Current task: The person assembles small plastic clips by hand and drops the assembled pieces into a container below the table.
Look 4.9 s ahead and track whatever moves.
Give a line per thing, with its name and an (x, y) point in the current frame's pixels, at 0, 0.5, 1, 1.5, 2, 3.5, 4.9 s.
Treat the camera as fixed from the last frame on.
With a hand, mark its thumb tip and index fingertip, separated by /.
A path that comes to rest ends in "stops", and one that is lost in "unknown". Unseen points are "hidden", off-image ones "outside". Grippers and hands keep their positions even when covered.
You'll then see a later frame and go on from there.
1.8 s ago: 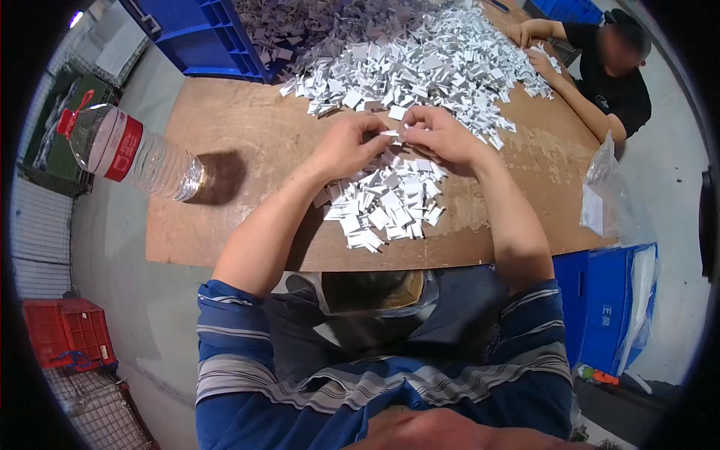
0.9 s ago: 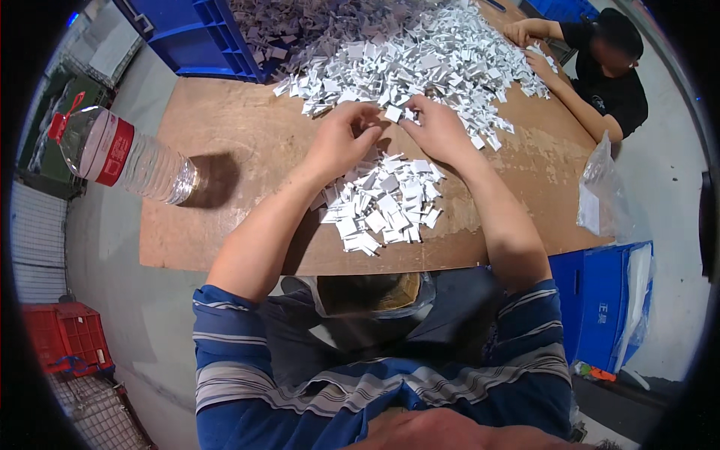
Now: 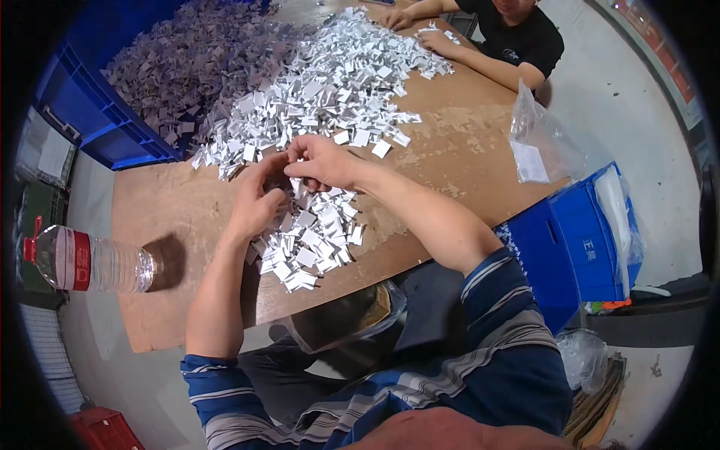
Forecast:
left hand: (289, 182)/(291, 158) (288, 186)/(289, 166) (218, 177)/(211, 165) (265, 168)/(251, 149) (235, 214)/(159, 156) outside (293, 164)/(283, 147)
right hand: (292, 173)/(290, 167) (294, 171)/(289, 167) (316, 160)/(310, 157) (306, 165)/(300, 154) (287, 161)/(283, 145) (296, 156)/(297, 152) (293, 156)/(291, 165)

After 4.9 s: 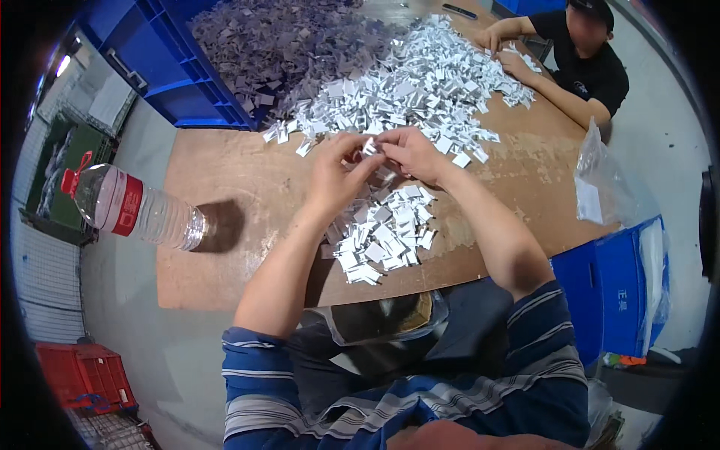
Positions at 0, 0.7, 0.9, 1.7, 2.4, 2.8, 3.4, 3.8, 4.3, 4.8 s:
left hand: (377, 155)/(370, 137) (358, 163)/(352, 156) (326, 155)/(320, 158) (346, 159)/(349, 159) (345, 149)/(339, 143) (347, 159)/(348, 146) (356, 163)/(352, 155) (354, 164)/(353, 155) (350, 162)/(352, 154) (355, 158)/(356, 149)
right hand: (378, 148)/(373, 156) (374, 146)/(377, 154) (403, 124)/(392, 130) (390, 166)/(382, 164) (383, 154)/(373, 135) (382, 156)/(376, 141) (379, 156)/(378, 144) (383, 152)/(381, 145) (386, 157)/(380, 150) (377, 137)/(371, 143)

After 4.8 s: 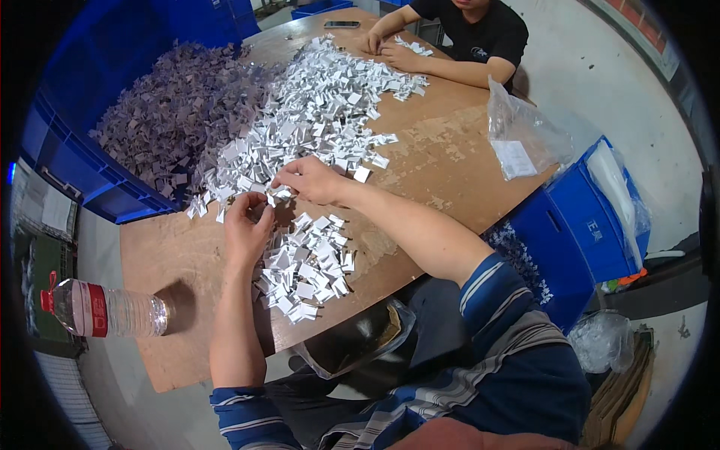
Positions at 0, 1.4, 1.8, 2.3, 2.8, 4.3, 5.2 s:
left hand: (267, 210)/(265, 201) (261, 211)/(266, 200) (264, 214)/(270, 200) (274, 207)/(271, 204) (271, 210)/(272, 214) (300, 227)/(296, 206) (307, 232)/(306, 227)
right hand: (279, 183)/(278, 190) (303, 176)/(295, 171) (304, 206)/(295, 202) (287, 194)/(281, 175) (283, 199)/(282, 186) (371, 138)/(370, 136) (355, 189)/(355, 187)

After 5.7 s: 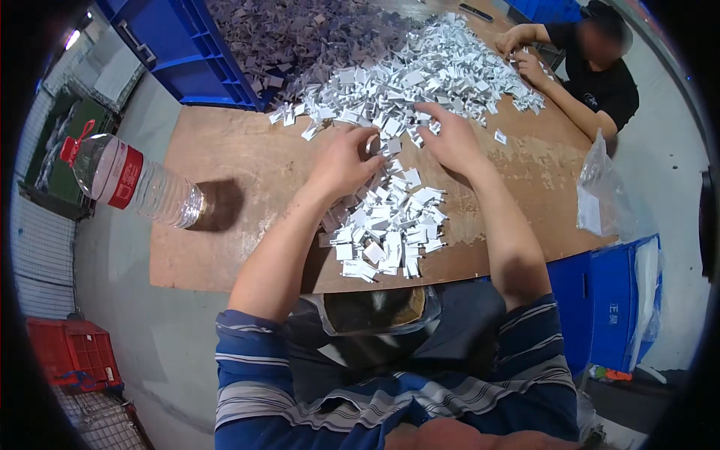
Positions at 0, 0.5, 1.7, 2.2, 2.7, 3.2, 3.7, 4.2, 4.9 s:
handful of white plastic clips: hidden hidden (430, 142) (433, 130) (410, 141) (409, 149) (415, 157) (418, 151) (423, 132)
left hand: (374, 156)/(372, 137) (374, 155)/(374, 137) (385, 169)/(385, 151) (376, 154)/(374, 141) (378, 144)/(379, 140) (382, 142)/(384, 136) (388, 164)/(390, 159) (369, 160)/(374, 148) (373, 164)/(382, 149)
right hand: (420, 133)/(415, 121) (398, 160)/(393, 152) (422, 148)/(419, 140) (414, 149)/(408, 143) (399, 149)/(392, 133) (399, 154)/(399, 146) (403, 174)/(404, 171) (406, 161)/(406, 163) (407, 148)/(403, 147)

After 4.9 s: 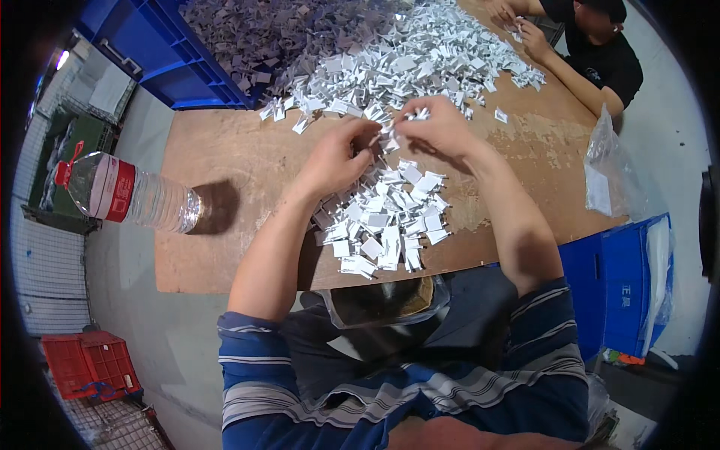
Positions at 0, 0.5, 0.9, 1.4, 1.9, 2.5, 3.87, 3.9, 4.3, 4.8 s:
handful of white plastic clips: (419, 115) (401, 127) (400, 118) (393, 134) (395, 126) (401, 128) hidden hidden hidden hidden
left hand: (368, 152)/(377, 136) (371, 150)/(371, 139) (366, 147)/(359, 136) (356, 144)/(354, 131) (357, 146)/(368, 141) (348, 135)/(353, 131) (347, 130)/(350, 127) (348, 130)/(351, 127) (366, 134)/(359, 131) (379, 128)/(374, 133)
right hand: (402, 133)/(398, 132) (395, 132)/(396, 117) (397, 121)/(399, 108) (385, 138)/(381, 126) (385, 125)/(386, 115) (391, 126)/(397, 118) (571, 264)/(564, 262) (574, 265)/(569, 262) (461, 243)/(477, 186) (418, 222)/(410, 183)

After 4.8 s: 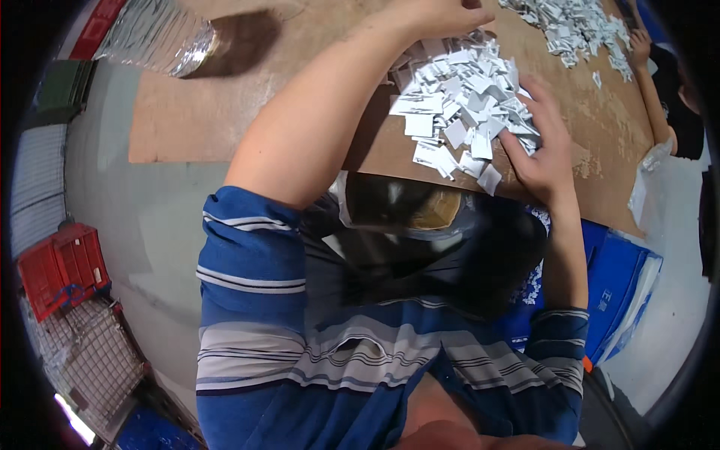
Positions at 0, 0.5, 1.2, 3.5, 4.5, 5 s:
small pile of white plastic clips: (464, 107) (454, 113) (447, 97) (406, 74) stops
left hand: (486, 21)/(472, 24) (486, 20)/(472, 22) outside unknown
right hand: (498, 136)/(508, 92) (477, 192)/(497, 149) (496, 71)/(500, 27) (448, 24)/(442, 18) (443, 15)/(438, 10) (447, 16)/(439, 9)

